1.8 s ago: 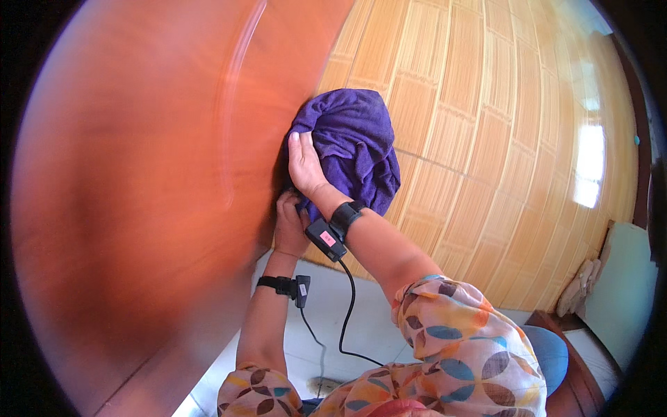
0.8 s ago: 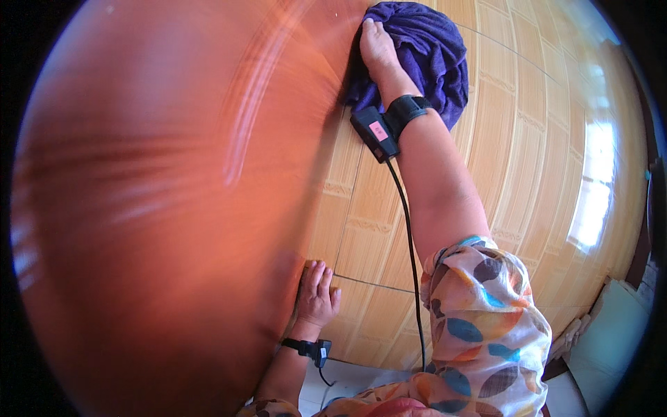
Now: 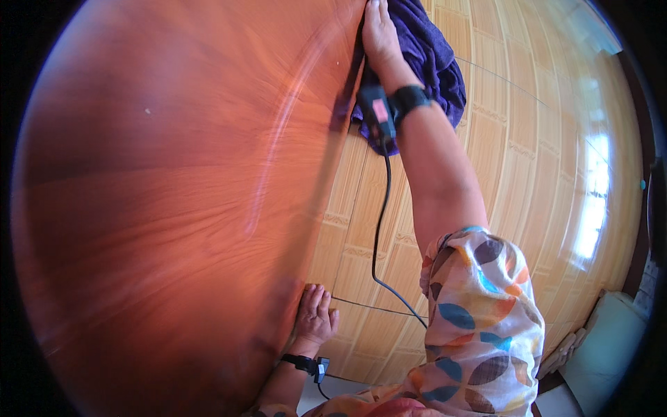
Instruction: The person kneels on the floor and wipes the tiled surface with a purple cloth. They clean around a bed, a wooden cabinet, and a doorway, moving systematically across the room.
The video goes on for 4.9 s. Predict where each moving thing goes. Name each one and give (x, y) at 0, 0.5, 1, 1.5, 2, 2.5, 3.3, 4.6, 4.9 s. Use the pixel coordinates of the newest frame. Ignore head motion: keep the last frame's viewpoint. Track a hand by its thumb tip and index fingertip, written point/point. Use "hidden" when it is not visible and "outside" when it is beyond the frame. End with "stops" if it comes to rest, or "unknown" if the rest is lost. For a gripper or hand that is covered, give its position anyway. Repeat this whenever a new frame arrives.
purple cloth: (422, 68) (420, 76) (408, 108) (409, 92) (423, 99) (395, 159) (375, 227) (310, 361) (322, 335)
left hand: (337, 310)/(328, 291) (336, 307)/(328, 288) (332, 303)/(326, 284) (338, 304)/(328, 283) (338, 297)/(330, 277) (336, 281)/(331, 267) (286, 340)/(282, 324) (296, 327)/(293, 310) (295, 329)/(293, 311)
right hand: (368, 6)/outside (366, 41)/(370, 42) (325, 68)/(337, 39) (367, 12)/(368, 16) (357, 64)/(364, 51) (336, 207)/(333, 203) (313, 274)/(312, 258) (301, 347)/(292, 334) (305, 298)/(309, 273)

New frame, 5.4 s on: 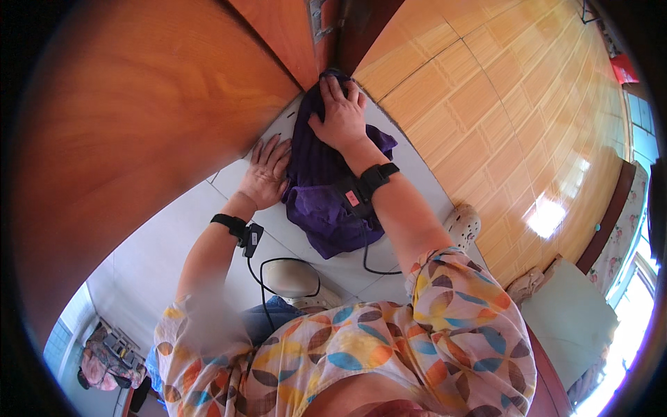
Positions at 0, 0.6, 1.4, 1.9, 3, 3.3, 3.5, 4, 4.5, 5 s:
purple cloth: (329, 179) (328, 188) (330, 195) (331, 214) (350, 188) (348, 186) (353, 183) (356, 183) stops
left hand: (284, 183)/(289, 153) (284, 179)/(292, 148) (257, 183)/(260, 166) (278, 174)/(290, 151) (278, 165)/(293, 143) (279, 164)/(294, 142) (279, 164)/(294, 141) (280, 162)/(296, 139) (284, 159)/(297, 136) (282, 156)/(298, 133)
right hand: (315, 115)/(325, 77) (312, 132)/(302, 109) (313, 148)/(302, 132) (324, 182)/(311, 161) (372, 118)/(376, 98) (367, 102)/(369, 79) (392, 126)/(392, 106) (401, 131)/(400, 110) (400, 127)/(398, 105) (405, 136)/(406, 114)

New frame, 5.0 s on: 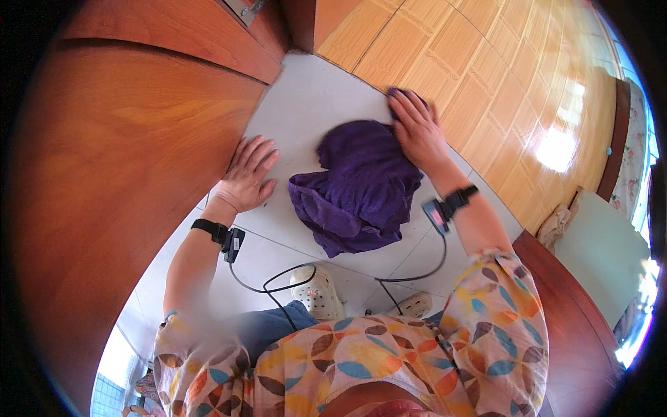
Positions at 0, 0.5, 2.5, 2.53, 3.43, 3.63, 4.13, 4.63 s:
purple cloth: (357, 186) (353, 184) (346, 126) (342, 129) (392, 162) (416, 169) (440, 175) (438, 188)
left hand: (269, 181)/(278, 153) (265, 177)/(273, 150) (294, 106)/(297, 82) (294, 106)/(297, 82) (280, 97)/(285, 75) (362, 146)/(380, 122) (414, 186)/(437, 162) (406, 203)/(431, 192)
right hand: (395, 122)/(390, 97) (401, 131)/(403, 105) (350, 27)/(371, 4) (343, 39)/(364, 14) (470, 185)/(490, 179) (488, 199)/(504, 198) (508, 202)/(518, 211) (485, 225)/(496, 232)

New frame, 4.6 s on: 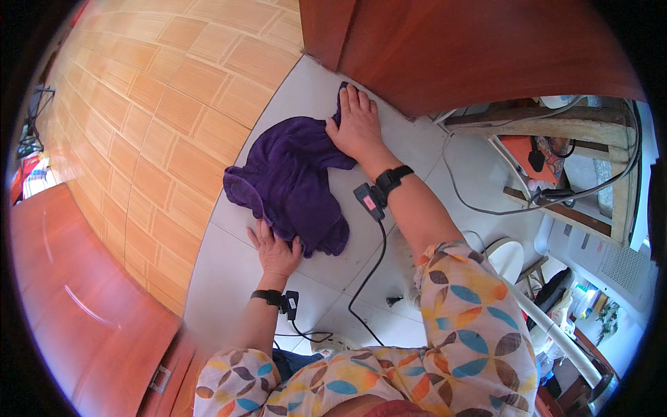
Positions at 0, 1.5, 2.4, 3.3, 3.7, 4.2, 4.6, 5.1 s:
purple cloth: (292, 182) (303, 176) (293, 189) (303, 182) (303, 182) (298, 185) (321, 182) (342, 184)
wooden stand: (558, 156) (558, 156) (558, 156) (577, 163) (576, 158) (556, 176) stops
left hand: (297, 239)/(279, 218) (271, 237)/(252, 214) (273, 235)/(255, 215) (269, 233)/(253, 216) (266, 234)/(255, 218) (266, 233)/(250, 213) (306, 272)/(312, 258) (266, 176)/(255, 155)
right hand: (330, 118)/(347, 88) (379, 124)/(412, 108) (358, 187)/(358, 169) (426, 127)/(437, 105) (435, 147)/(442, 120) (383, 175)/(390, 155) (366, 157)/(380, 133) (387, 132)/(400, 114)

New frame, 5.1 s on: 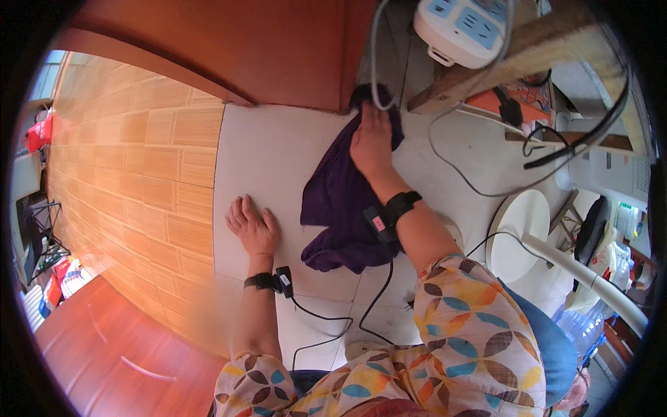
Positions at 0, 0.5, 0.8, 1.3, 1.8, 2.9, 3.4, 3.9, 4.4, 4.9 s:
purple cloth: (344, 193) (364, 166) (371, 163) (398, 134) (409, 130) (376, 178) (357, 183) (355, 161) (362, 164) (365, 159)
left hand: (264, 212)/(246, 197) (271, 214)/(250, 198) (271, 213)/(250, 197) (269, 217)/(249, 201) (270, 225)/(250, 207) (263, 216)/(245, 201) (265, 219)/(245, 204) (267, 224)/(247, 207) (267, 219)/(247, 202) (267, 216)/(247, 199)
right hand: (359, 126)/(364, 102) (362, 57)/(373, 46) (372, 51)/(384, 39) (380, 39)/(391, 27) (383, 37)/(393, 24) (349, 145)/(357, 116) (360, 79)/(361, 64) (376, 10)/(378, 3) (376, 23)/(377, 13) (360, 75)/(360, 55)

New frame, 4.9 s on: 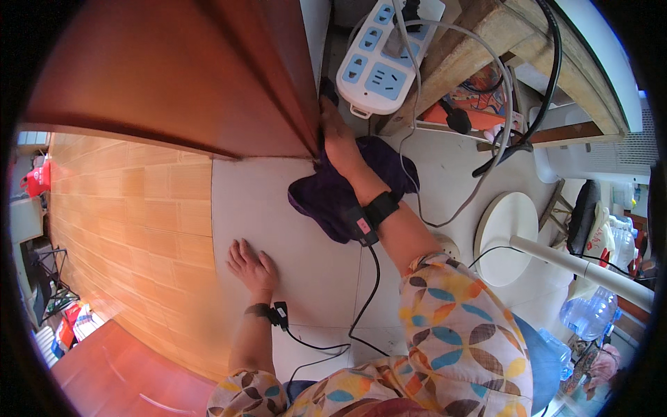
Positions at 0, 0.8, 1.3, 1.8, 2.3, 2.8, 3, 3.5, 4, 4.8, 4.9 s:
purple cloth: (344, 190) (353, 230) (359, 208) (371, 194) (355, 212) (395, 232) (402, 223) (413, 209) (415, 209) (370, 297) (369, 306)
right hand: (322, 115)/(322, 96) (351, 211)/(345, 192) (342, 103)/(340, 88) (357, 88)/(357, 83) (360, 174)/(362, 155) (415, 145)/(407, 123) (408, 124)/(406, 109) (434, 111)/(434, 100) (458, 126)/(462, 118) (385, 274)/(386, 253) (387, 278)/(380, 258)

